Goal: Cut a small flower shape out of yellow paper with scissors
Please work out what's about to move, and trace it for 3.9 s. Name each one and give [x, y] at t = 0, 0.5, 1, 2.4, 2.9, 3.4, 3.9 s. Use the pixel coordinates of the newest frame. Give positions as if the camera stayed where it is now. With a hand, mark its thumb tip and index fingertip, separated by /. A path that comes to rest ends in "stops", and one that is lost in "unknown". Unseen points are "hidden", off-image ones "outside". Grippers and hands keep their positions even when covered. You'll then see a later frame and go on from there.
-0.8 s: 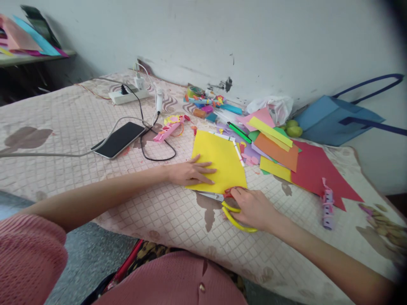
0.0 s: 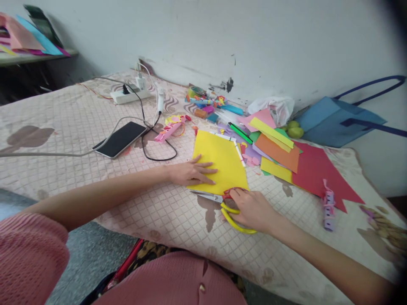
scissors with red and yellow handles: [227, 205] [225, 204] [223, 203] [223, 199] [222, 200] [267, 193] [263, 181]
left hand: [202, 183]/[216, 185] [202, 184]/[216, 185] [199, 180]/[212, 180] [196, 179]/[208, 180] [197, 179]/[208, 180] [212, 187]/[212, 176] [208, 168]/[206, 166]
right hand: [223, 211]/[229, 198] [222, 210]/[227, 198] [219, 210]/[226, 196] [220, 205]/[225, 193] [219, 208]/[225, 196] [265, 194]/[271, 188] [262, 179]/[264, 180]

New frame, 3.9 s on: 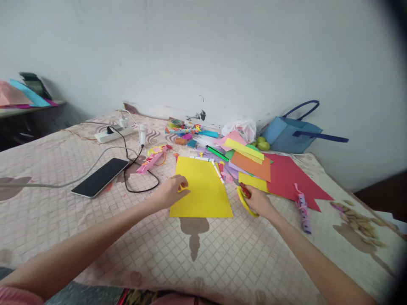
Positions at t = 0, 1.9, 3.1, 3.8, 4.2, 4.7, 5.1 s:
scissors with red and yellow handles: [243, 195] [261, 204] stops
large yellow paper sheet: [200, 184] [249, 141] [247, 162] stops
yellow paper strip: [201, 213] [201, 213] [201, 213] [216, 209] [215, 174] [208, 184] [210, 179]
left hand: [188, 192]/[186, 190] [208, 156]/[210, 151] [213, 179]/[213, 177] [207, 208]/[208, 203] [210, 176]/[208, 175] [205, 172]/[200, 176] [206, 189]/[211, 183]
right hand: [240, 193]/[243, 194] [266, 155]/[263, 155] [258, 194]/[263, 198] [225, 213]/[226, 213] [215, 178]/[215, 180] [217, 191]/[210, 187] [214, 190]/[212, 186]

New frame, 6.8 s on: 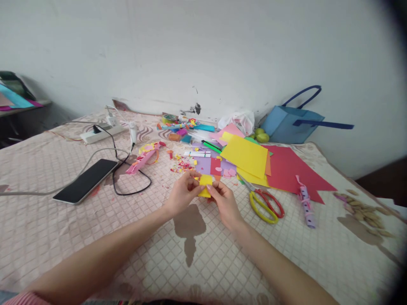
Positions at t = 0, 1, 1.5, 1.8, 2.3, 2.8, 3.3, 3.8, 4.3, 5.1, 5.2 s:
yellow paper strip: [205, 185] [206, 182] [207, 183] [208, 184] [209, 186] [211, 183] [211, 181] [211, 184] [213, 182] [201, 183] [201, 183]
left hand: [205, 186]/[201, 178] [207, 188]/[202, 178] [207, 190]/[202, 177] [210, 189]/[206, 188] [213, 194]/[209, 199] [213, 194]/[211, 200] [213, 195]/[211, 202] [214, 195]/[212, 201] [212, 193]/[209, 204] [206, 186]/[204, 187] [206, 187]/[204, 187]

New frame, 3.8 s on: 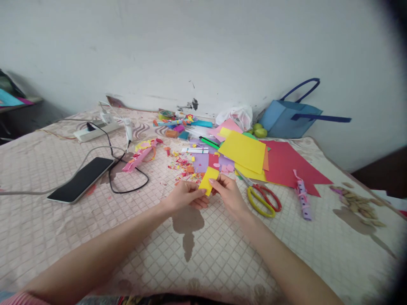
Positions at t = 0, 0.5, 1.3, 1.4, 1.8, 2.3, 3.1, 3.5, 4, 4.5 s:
scissors with red and yellow handles: [258, 195] [258, 195] [258, 195] [258, 195] [258, 195] [257, 196] [214, 178] [199, 206] stops
yellow paper strip: [209, 180] [211, 179] [198, 180] [198, 180] [193, 174] [187, 166] [176, 160] [171, 158] stops
left hand: [211, 191]/[210, 197] [209, 189]/[207, 200] [204, 183]/[201, 183] [203, 183]/[202, 183] [198, 176]/[198, 175] [193, 169]/[193, 168] [183, 163]/[182, 163] [178, 161]/[177, 159] stops
right hand: [210, 180]/[212, 185] [210, 179]/[212, 184] [205, 189]/[208, 192] [205, 190]/[207, 192] [224, 179]/[225, 182] [255, 197]/[265, 196] [222, 175]/[204, 182] [214, 195]/[187, 217] stops

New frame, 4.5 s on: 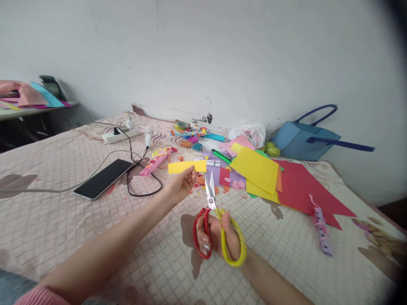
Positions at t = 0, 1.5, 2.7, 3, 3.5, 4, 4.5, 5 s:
scissors with red and yellow handles: [216, 220] [218, 216] [220, 217] [222, 216] [228, 212] [259, 193] [263, 196] [263, 196]
yellow paper strip: [188, 167] [194, 175] [193, 173] [194, 173] [193, 173] [208, 188] [211, 196] [218, 198]
left hand: [192, 169]/[192, 168] [202, 178]/[203, 181] [201, 176]/[200, 177] [205, 176]/[201, 177] [204, 176]/[201, 177] [214, 201]/[211, 202] [215, 209]/[212, 210] [218, 201]/[212, 203]
right hand: [227, 211]/[201, 230] [229, 205]/[203, 222] [228, 211]/[209, 226] [230, 208]/[210, 225] [236, 205]/[216, 219] [260, 193]/[265, 194] [218, 204]/[222, 202] [223, 198]/[229, 199]

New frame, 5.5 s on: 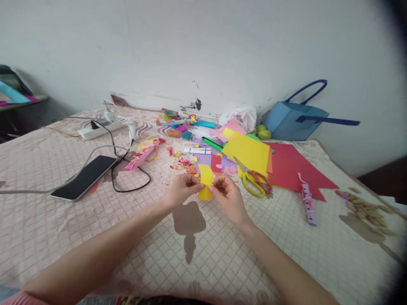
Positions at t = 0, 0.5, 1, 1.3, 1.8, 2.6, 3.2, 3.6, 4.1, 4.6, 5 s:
yellow paper strip: [206, 182] [206, 182] [207, 185] [207, 186] [207, 186] [206, 184] [206, 183] [207, 184] [204, 193] [199, 199] [200, 198]
left hand: [206, 187]/[201, 189] [206, 186]/[202, 186] [207, 186]/[200, 180] [207, 186]/[201, 181] [205, 185]/[200, 180] [202, 184]/[205, 181] [202, 183]/[205, 183] [204, 183]/[206, 184] [211, 187]/[207, 188] [210, 184]/[206, 190] [211, 185]/[207, 192]
right hand: [211, 186]/[214, 186] [212, 186]/[214, 186] [212, 185]/[215, 183] [212, 185]/[215, 183] [211, 185]/[214, 184] [215, 186]/[210, 184] [216, 185]/[210, 185] [216, 184]/[213, 185] [211, 188]/[213, 190] [213, 186]/[211, 191] [212, 188]/[216, 195]

